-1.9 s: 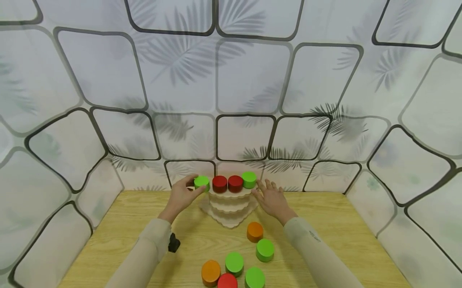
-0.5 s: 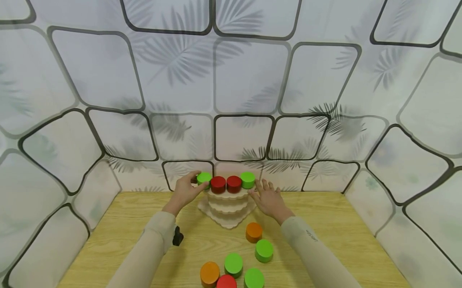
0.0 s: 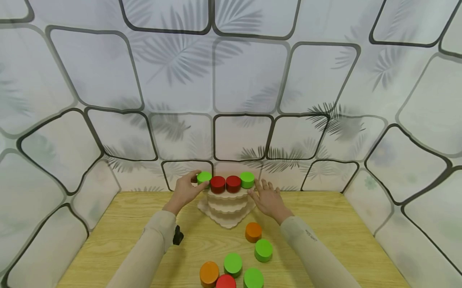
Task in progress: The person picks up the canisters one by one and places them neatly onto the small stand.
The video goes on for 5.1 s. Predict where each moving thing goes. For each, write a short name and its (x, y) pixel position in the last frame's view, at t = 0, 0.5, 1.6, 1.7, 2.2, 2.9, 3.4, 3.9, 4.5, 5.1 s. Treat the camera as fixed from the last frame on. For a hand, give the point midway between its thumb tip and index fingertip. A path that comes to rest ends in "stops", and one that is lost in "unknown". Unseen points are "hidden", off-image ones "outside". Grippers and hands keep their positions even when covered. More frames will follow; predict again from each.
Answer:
orange round canister: (209, 274) (209, 274) (209, 274) (209, 274) (209, 274) (209, 274) (209, 274) (209, 272) (209, 269) (213, 245)
left hand: (205, 177) (203, 176) (198, 213) (200, 219) (207, 245) (209, 263) (209, 267) (210, 270) (210, 268) (215, 245)

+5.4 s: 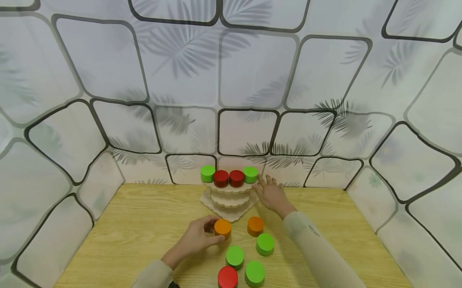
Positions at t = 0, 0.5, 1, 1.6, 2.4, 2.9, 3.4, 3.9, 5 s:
orange round canister: (223, 229) (231, 213) (235, 208) (237, 205) (238, 202) (239, 201) (241, 199) (242, 197) (242, 196)
left hand: (224, 228) (232, 213) (236, 207) (237, 204) stops

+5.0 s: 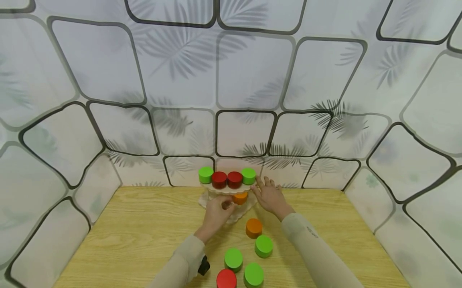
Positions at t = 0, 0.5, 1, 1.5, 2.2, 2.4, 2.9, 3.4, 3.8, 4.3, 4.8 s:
green round canister: (233, 260) (233, 260) (233, 260) (233, 260) (233, 258) (233, 257) (232, 251) (226, 226) (225, 209) (225, 203) (225, 202)
left hand: (235, 203) (230, 218) (230, 242) (232, 249) (234, 252) (235, 252) (234, 249) (227, 224) (227, 208) (226, 202) (226, 200)

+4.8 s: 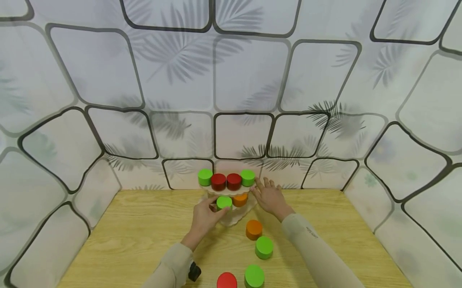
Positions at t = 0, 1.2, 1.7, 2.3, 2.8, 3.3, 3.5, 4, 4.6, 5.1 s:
red round canister: (227, 282) (227, 282) (227, 282) (227, 282) (227, 282) (227, 282) (227, 282) (227, 283) (227, 281) (222, 266)
left hand: (225, 202) (222, 201) (222, 200) (216, 202) (223, 228) (224, 257) (225, 265) (224, 279) (226, 279) (222, 264)

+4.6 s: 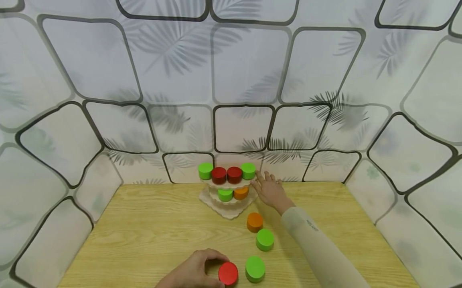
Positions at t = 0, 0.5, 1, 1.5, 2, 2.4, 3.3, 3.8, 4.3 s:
red round canister: (228, 274) (223, 259) (210, 220) (209, 200) (208, 195) (208, 192) stops
left hand: (227, 271) (223, 257) (211, 218) (208, 199) (208, 195) (209, 192) (212, 188) stops

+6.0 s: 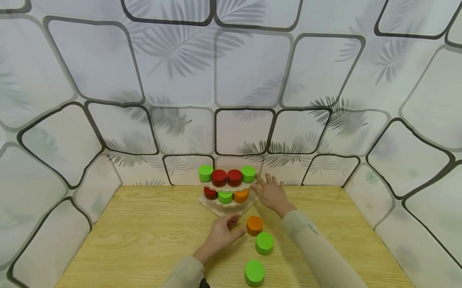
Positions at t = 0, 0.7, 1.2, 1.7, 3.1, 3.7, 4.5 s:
green round canister: (255, 272) (255, 272) (255, 272) (255, 272) (214, 223) (211, 212) (213, 208)
left hand: (243, 221) (245, 227) (251, 259) (255, 268) (216, 221) (212, 210) (213, 205)

